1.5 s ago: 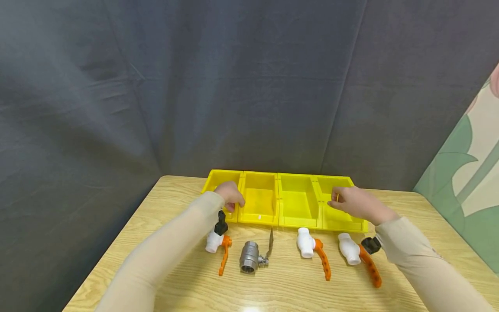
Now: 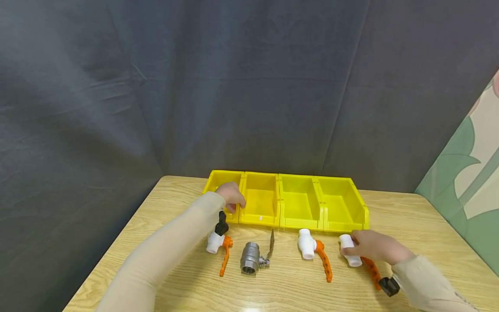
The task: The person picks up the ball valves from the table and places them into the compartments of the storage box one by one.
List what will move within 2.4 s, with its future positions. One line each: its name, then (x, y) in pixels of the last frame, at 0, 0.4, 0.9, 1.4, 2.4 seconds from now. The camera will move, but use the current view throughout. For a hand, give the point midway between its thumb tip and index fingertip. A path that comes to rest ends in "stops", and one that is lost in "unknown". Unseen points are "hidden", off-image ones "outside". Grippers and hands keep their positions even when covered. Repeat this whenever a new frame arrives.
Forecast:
white ball valve with orange handle: (355, 251) (355, 251) (355, 251) (355, 246) (340, 185)
right hand: (352, 249) (351, 252) (352, 254) (354, 248) (339, 188)

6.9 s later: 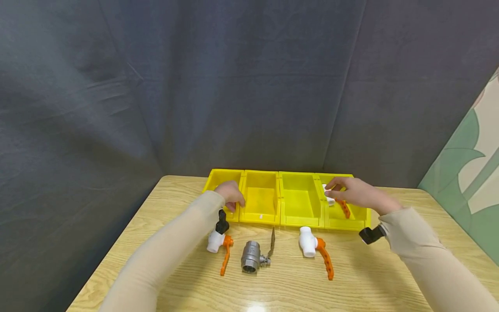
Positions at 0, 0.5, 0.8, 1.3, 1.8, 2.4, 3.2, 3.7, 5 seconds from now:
white ball valve with orange handle: (312, 243) (312, 243) (312, 243) (312, 243) (312, 243) (311, 243) (311, 243) (311, 243) (308, 232)
right hand: (331, 194) (320, 222) (317, 232) (316, 234) (315, 237) (314, 239) (312, 245) (310, 247) (308, 235)

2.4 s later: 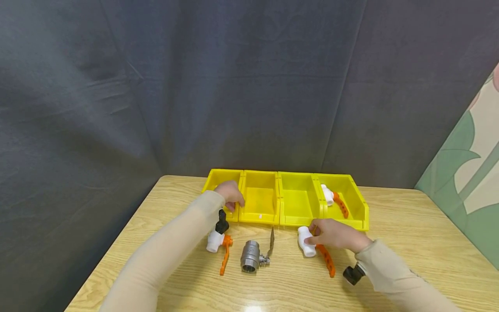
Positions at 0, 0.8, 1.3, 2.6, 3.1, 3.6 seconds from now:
white ball valve with orange handle: (310, 243) (310, 243) (310, 243) (307, 232) (304, 204) (300, 181)
right hand: (313, 239) (311, 245) (309, 246) (307, 235) (304, 208) (301, 186)

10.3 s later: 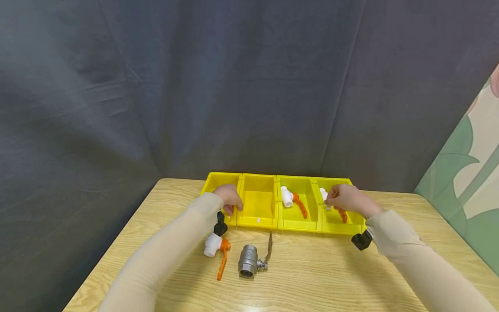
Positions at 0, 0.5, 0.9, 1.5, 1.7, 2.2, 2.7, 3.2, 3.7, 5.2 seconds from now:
steel ball valve: (250, 261) (250, 261) (250, 261) (250, 261) (250, 261) (250, 261) (250, 261) (250, 261) (251, 262) (245, 241)
left hand: (245, 206) (244, 207) (244, 206) (244, 206) (248, 196) (269, 229) (267, 264) (266, 268) (266, 269) (258, 248)
right hand: (332, 204) (329, 214) stops

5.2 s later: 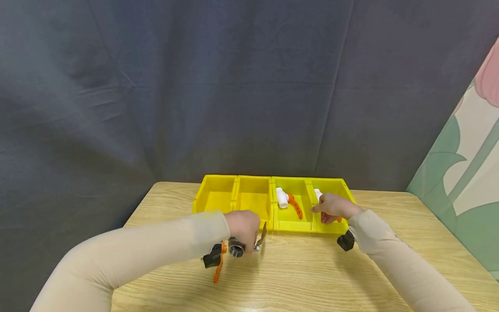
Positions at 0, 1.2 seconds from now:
steel ball valve: (241, 243) (249, 193)
left hand: (253, 248) (259, 198)

